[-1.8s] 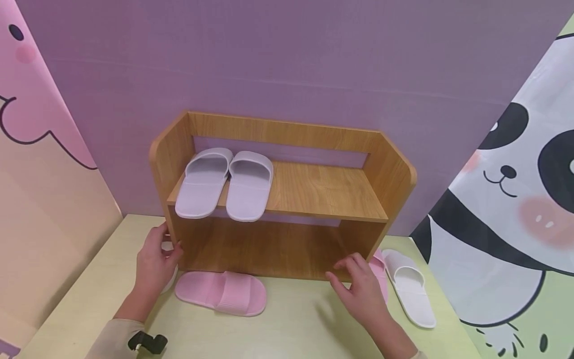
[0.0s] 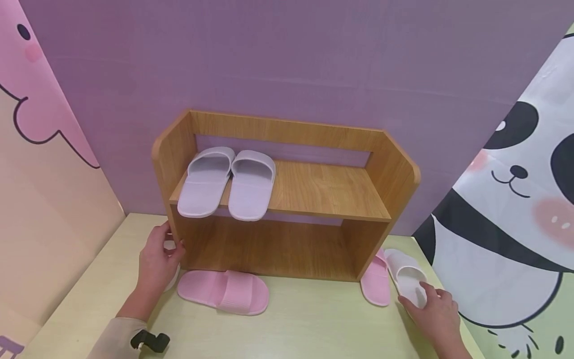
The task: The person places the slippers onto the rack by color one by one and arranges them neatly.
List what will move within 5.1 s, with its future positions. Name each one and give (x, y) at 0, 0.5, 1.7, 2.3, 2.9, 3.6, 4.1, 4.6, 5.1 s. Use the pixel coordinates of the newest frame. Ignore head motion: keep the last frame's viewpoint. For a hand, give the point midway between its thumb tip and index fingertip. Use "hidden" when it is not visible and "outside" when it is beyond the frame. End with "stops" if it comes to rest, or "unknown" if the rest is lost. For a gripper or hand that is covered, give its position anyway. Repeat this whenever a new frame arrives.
white slipper: (410, 282) (410, 281) (418, 260) (427, 242) (449, 218) (397, 197) (376, 187) (362, 182) (353, 183)
right hand: (418, 287) (414, 291) (420, 273) (425, 260) (440, 243) (398, 225) (378, 212) (365, 204) (358, 202)

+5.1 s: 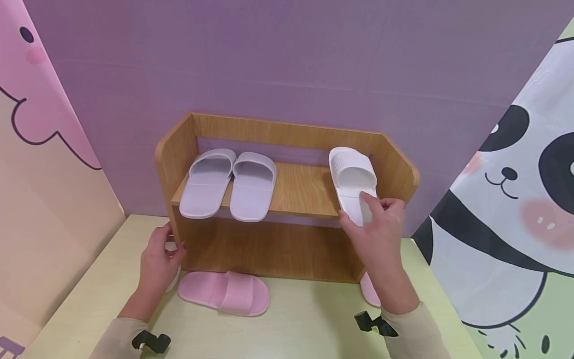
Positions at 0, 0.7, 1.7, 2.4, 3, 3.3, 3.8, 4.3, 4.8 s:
right hand: (359, 204) (354, 200) (355, 199) (401, 221) (395, 237) (390, 239) (385, 240) stops

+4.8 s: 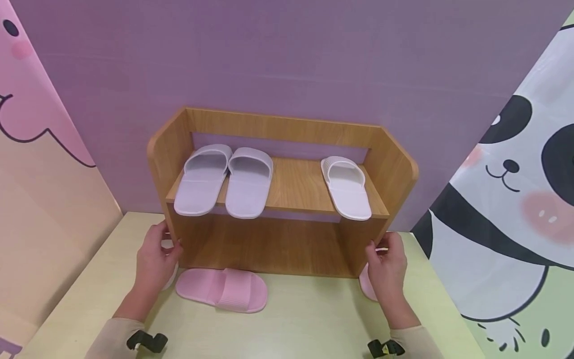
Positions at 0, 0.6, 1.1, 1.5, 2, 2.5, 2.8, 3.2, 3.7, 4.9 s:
white slipper: hidden (166, 263) (166, 263) (166, 263) (166, 263) (164, 255) (164, 254) (163, 253) (163, 249) (149, 213)
left hand: (192, 230) (191, 232) (190, 237) (182, 247) (180, 256) (182, 260) (182, 261) (182, 262) (178, 259) (168, 231)

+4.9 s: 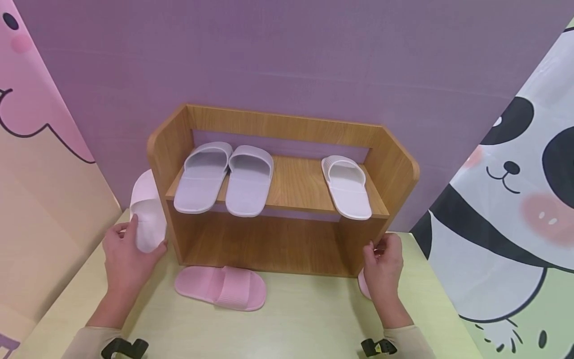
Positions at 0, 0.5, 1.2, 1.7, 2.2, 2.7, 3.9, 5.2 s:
white slipper: (149, 210) (141, 200) (128, 187) (118, 179) (132, 174) (169, 172) (251, 169) (302, 168)
left hand: (167, 228) (164, 219) (153, 211) (147, 207) (158, 205) (188, 205) (258, 195) (311, 190)

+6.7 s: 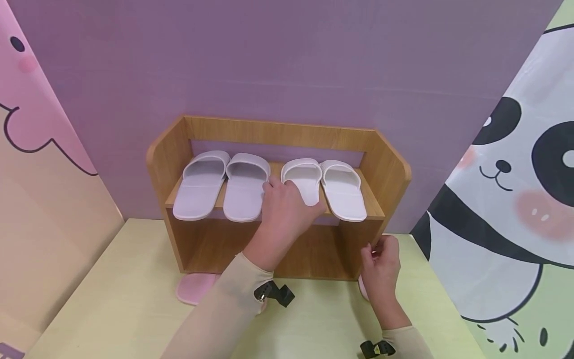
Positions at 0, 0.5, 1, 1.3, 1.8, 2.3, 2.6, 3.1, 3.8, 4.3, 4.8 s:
pink slipper: (199, 288) (199, 288) (199, 288) (199, 288) (199, 288) (199, 288) (199, 288) (199, 288) (223, 290) (224, 292) (228, 296)
left hand: (315, 199) (317, 205) (317, 205) (318, 207) (315, 223) (274, 273) (246, 282) (226, 285) (216, 287) (216, 291) (220, 298)

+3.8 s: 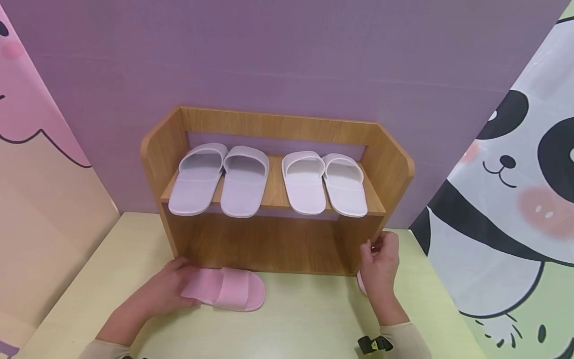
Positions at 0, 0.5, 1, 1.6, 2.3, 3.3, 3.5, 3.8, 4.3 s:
pink slipper: (221, 287) (222, 289) (226, 294) (230, 296) (233, 294) (242, 264) (243, 258) (244, 248) (243, 236)
left hand: (214, 282) (214, 286) (218, 294) (223, 301) (225, 298) (238, 276) (239, 270) (243, 263) (246, 253)

